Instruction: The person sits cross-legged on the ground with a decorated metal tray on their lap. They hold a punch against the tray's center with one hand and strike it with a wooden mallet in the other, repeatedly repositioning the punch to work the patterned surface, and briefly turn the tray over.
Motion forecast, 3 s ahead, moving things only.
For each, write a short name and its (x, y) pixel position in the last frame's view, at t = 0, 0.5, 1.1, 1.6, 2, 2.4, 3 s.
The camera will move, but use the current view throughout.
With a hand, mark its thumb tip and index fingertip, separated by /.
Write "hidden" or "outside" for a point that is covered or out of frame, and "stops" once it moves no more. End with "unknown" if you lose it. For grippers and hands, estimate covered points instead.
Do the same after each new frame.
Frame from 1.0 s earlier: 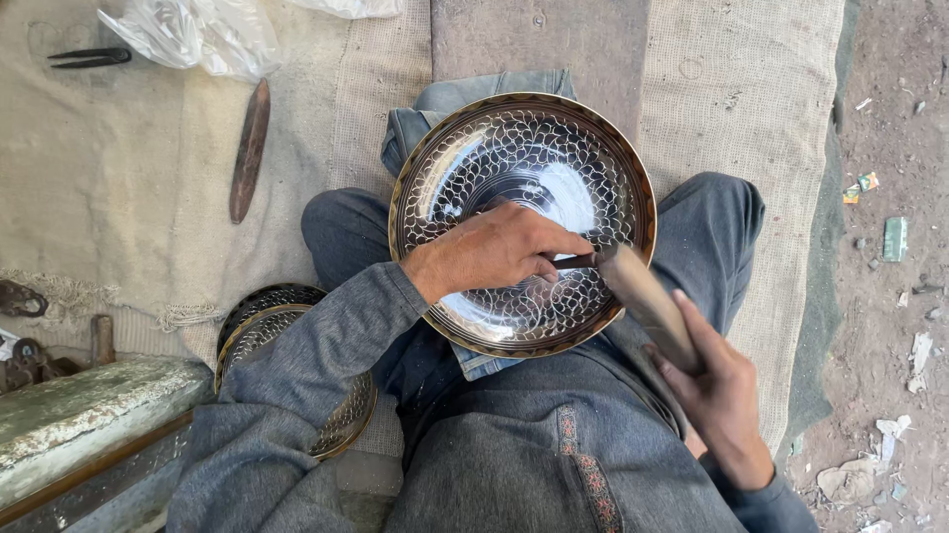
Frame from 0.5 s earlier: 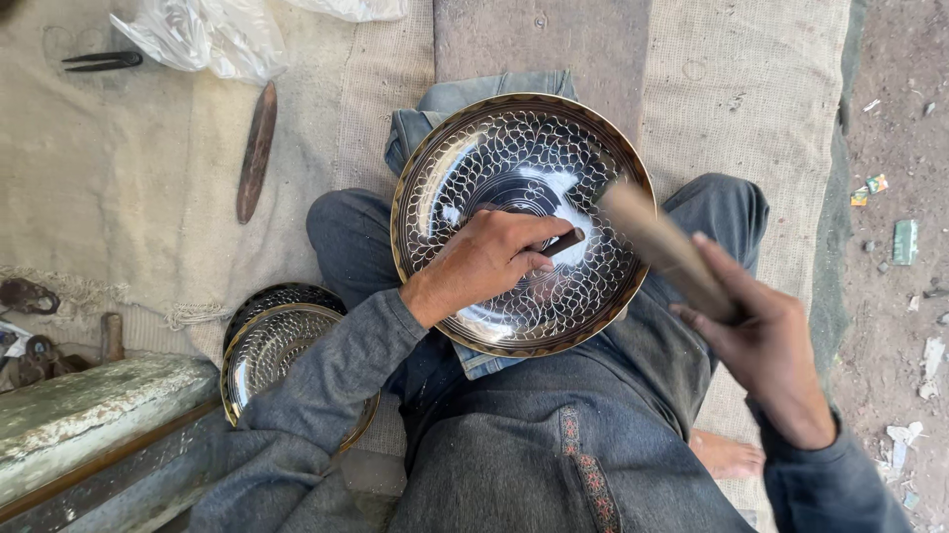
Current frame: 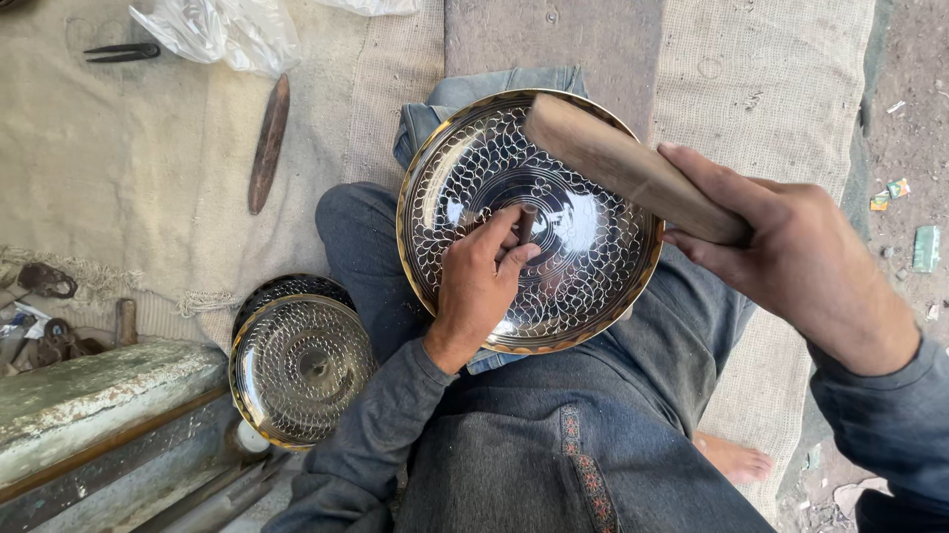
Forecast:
small dark metal punch: (525, 228) (530, 232) (565, 258) (493, 196) (520, 315) (573, 159) (569, 149)
wooden mallet stick: (644, 175) (654, 194) (704, 304) (673, 314) (700, 185) (739, 203) (757, 94)
left hand: (539, 247)/(529, 210) (539, 256)/(536, 218) (555, 267)/(586, 246) (499, 226)/(507, 193) (541, 331)/(533, 299) (579, 186)/(586, 141) (572, 178)/(578, 128)
right hand: (667, 248)/(660, 142) (686, 267)/(682, 159) (666, 351)/(718, 285) (638, 366)/(681, 306) (652, 251)/(711, 192) (700, 266)/(757, 196) (735, 182)/(796, 79)

